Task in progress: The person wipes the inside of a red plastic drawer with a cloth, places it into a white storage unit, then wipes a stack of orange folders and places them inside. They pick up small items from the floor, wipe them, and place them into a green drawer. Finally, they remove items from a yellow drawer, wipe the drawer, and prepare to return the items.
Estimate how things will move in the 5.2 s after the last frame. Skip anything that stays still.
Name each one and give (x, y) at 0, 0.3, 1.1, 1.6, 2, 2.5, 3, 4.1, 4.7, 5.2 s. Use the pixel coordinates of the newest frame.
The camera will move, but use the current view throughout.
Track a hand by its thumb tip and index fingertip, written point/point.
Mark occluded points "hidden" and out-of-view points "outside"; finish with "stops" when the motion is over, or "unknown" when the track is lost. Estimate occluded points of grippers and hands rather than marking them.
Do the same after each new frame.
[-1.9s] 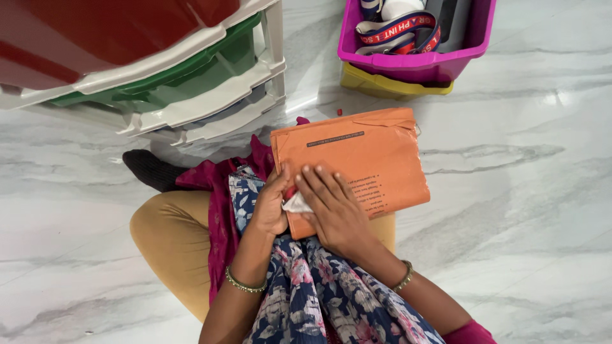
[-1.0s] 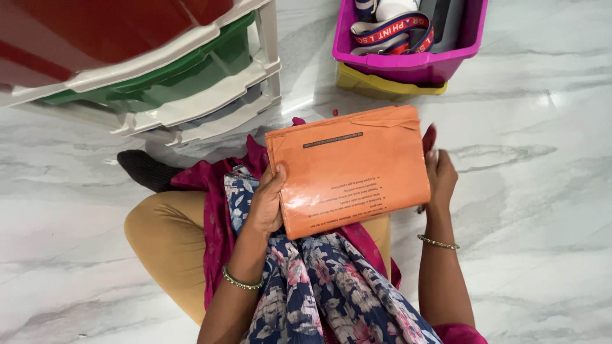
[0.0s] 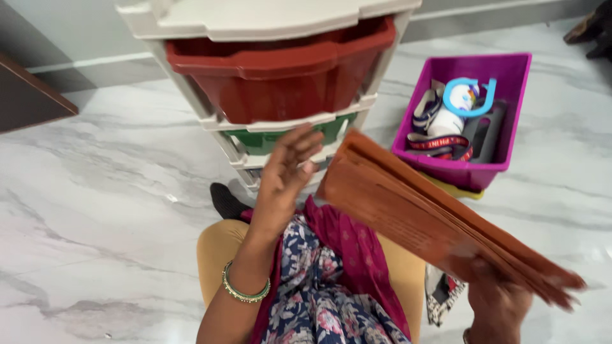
stack of orange folders: (440, 222) (440, 211) (370, 176) (262, 97) (246, 68) (265, 65) (265, 65) hidden hidden hidden
red, white and black patterned cloth: (444, 291) (444, 291) hidden hidden hidden hidden hidden (437, 296) (407, 303) (428, 295)
red plastic drawer: (282, 75) (287, 70) (246, 101) (227, 73) (279, 95) (284, 95) (269, 80) hidden hidden hidden
left hand: (311, 164)/(307, 130) (276, 127)/(269, 78) (294, 203)/(280, 116) (242, 188)/(186, 157) (224, 113)/(221, 91) (276, 126)/(236, 88) (238, 79)/(183, 52) (432, 256)/(432, 252) (413, 245)/(411, 233) (426, 262)/(425, 257)
right hand: (479, 259)/(490, 246) (495, 307)/(516, 279) (466, 226)/(447, 189) (329, 95)/(297, 70) (293, 85)/(267, 55) (303, 132)/(316, 52) (299, 75)/(305, 39) (419, 302)/(436, 283) (429, 294)/(431, 298) (448, 291)/(450, 291)

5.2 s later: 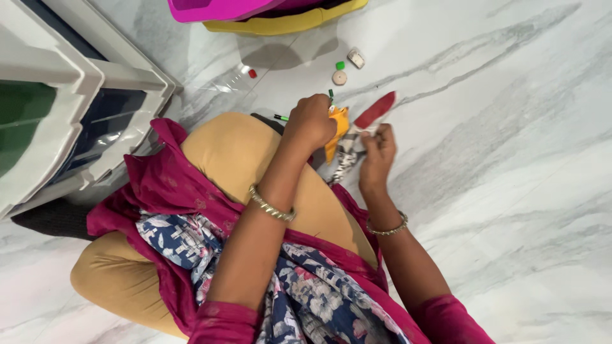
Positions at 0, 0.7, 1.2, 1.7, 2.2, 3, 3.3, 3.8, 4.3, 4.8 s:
red, white and black patterned cloth: (357, 139) (266, 162) (340, 146) (246, 211) (254, 174) hidden hidden hidden hidden hidden
green plastic drawer: (21, 119) (21, 119) (21, 119) (21, 119) (21, 119) (21, 119) (21, 119) (21, 119) (37, 141) (73, 159)
bunch of yellow and pink cartoon cards: (337, 129) (269, 170) (292, 176) (259, 175) (259, 202) (240, 209) (193, 242) (37, 274) outside outside
left hand: (326, 120)/(325, 113) (276, 178)/(284, 163) (278, 181)/(276, 164) (204, 175)/(268, 150) (232, 178)/(270, 155) (223, 217)/(228, 173) (175, 259)/(194, 206) outside outside (11, 321)/outside
right hand: (365, 134)/(367, 133) (265, 187)/(256, 151) (367, 116)/(338, 113) (252, 241)/(247, 197) (261, 179)/(257, 161) (250, 273)/(242, 216) (200, 264)/(176, 267) (39, 294)/outside outside outside

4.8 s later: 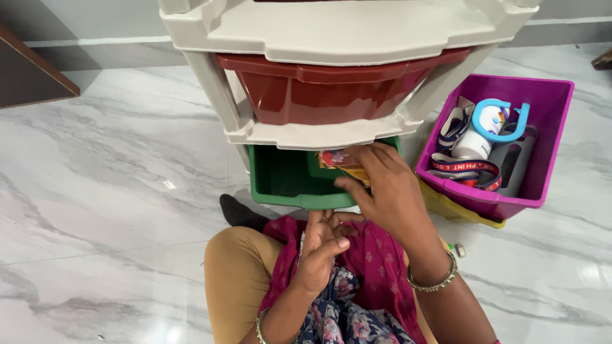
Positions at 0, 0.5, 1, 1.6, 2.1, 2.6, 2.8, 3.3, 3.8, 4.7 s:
red, white and black patterned cloth: hidden hidden hidden (436, 305) (511, 278) (499, 294) (503, 315) (497, 305) (480, 301) (481, 301)
green plastic drawer: (311, 177) (316, 167) (299, 150) stops
bunch of yellow and pink cartoon cards: (342, 162) (334, 175) stops
white rectangular eraser: (460, 250) (460, 250) (460, 250) (460, 250) (460, 250) (475, 282) (482, 298) (475, 301) (466, 304) (452, 298)
left hand: (344, 244)/(338, 190) (342, 218)/(330, 167) (370, 203)/(360, 181) (454, 266)/(456, 260) (473, 271)/(477, 255) (473, 271)/(484, 251) (507, 300)/(508, 293) (496, 312)/(504, 299) (487, 317)/(491, 299) (481, 311)/(476, 299)
right hand: (345, 181)/(352, 154) (424, 220)/(427, 215) (477, 313)/(479, 311) (427, 314)/(436, 302) (514, 293)/(524, 277) (513, 293)/(518, 284) (522, 309)/(520, 300) (506, 302)/(502, 295) (508, 301)/(486, 298) (494, 292)/(492, 286)

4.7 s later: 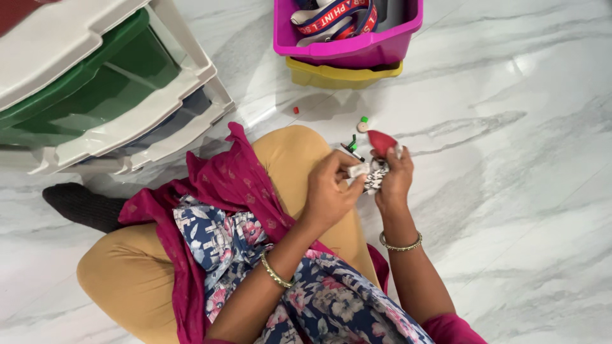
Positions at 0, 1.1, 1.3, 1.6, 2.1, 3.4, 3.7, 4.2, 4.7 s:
red, white and black patterned cloth: (381, 161) (266, 190) (238, 190) (213, 178) (152, 164) (365, 212) (373, 209) (423, 161) (385, 151)
green plastic drawer: (96, 84) (96, 84) (96, 84) (142, 98) (148, 112) (109, 156) stops
white rectangular eraser: (357, 171) (257, 172) (235, 156) (210, 134) hidden hidden hidden hidden hidden
short black and white pencil: (351, 152) (351, 152) (351, 152) (351, 152) hidden hidden (387, 155) (392, 134) (398, 140)
left hand: (364, 176)/(356, 166) (226, 192)/(227, 131) (128, 154)/(111, 108) (108, 159)/(96, 116) (152, 192)/(110, 150) (362, 164)/(361, 161) (381, 169)/(375, 170) (383, 150)/(390, 145) (380, 164)/(387, 158)
right hand: (389, 145)/(387, 140) (238, 190)/(238, 163) (211, 177)/(210, 160) (179, 164)/(185, 158) (112, 148)/(115, 140) (363, 185)/(364, 182) (384, 173)/(382, 172) (431, 155)/(453, 143) (387, 164)/(388, 138)

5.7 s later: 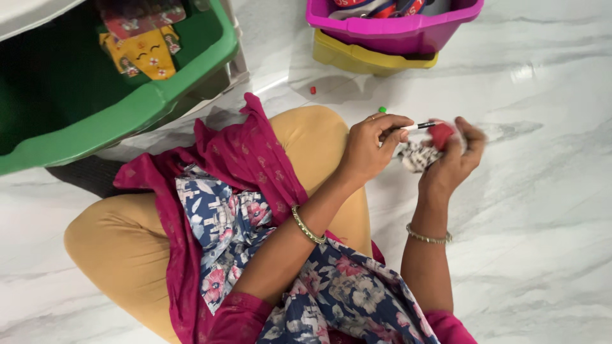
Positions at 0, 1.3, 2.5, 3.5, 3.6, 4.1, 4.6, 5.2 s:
red, white and black patterned cloth: (430, 146) (307, 122) (359, 159) (372, 110) (398, 98) (378, 111) (391, 151) (275, 178)
green pen with black cap: hidden hidden hidden hidden (390, 120) (375, 124) (391, 119) (245, 144)
left hand: (404, 132)/(409, 123) (271, 120)/(266, 90) (372, 109)/(375, 99) (375, 128)/(378, 128) (381, 128)/(386, 123) (382, 128)/(385, 119) (372, 122)/(379, 110) (204, 178)/(185, 176)
right hand: (451, 137)/(455, 128) (294, 89)/(296, 82) (359, 140)/(358, 136) (383, 122)/(380, 106) (413, 99)/(410, 90) (393, 118)/(394, 118) (411, 134)/(424, 117) (287, 129)/(298, 111)

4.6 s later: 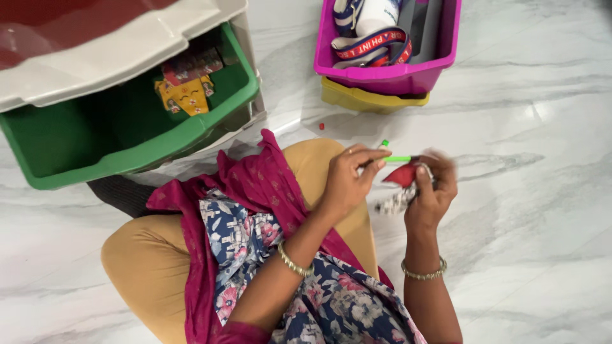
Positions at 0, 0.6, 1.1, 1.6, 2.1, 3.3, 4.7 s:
red, white and black patterned cloth: (402, 187) (301, 204) (216, 205) (282, 213) (438, 196) (404, 187) (421, 154)
green pen with black cap: (400, 159) (279, 176) (150, 133) hidden hidden hidden hidden
round beige eraser: (384, 153) (384, 153) (384, 153) (384, 153) (395, 161) (398, 170) hidden
left hand: (383, 162)/(389, 151) (248, 201)/(235, 199) (132, 166)/(72, 146) (244, 191)/(240, 170) (403, 157)/(404, 151) (407, 165)/(403, 160) (410, 163)/(417, 152)
right hand: (419, 172)/(430, 157) (311, 165)/(320, 152) (208, 166)/(220, 113) (279, 172)/(276, 161) (451, 179)/(467, 170) (408, 172)/(420, 165) (442, 138)/(425, 142)

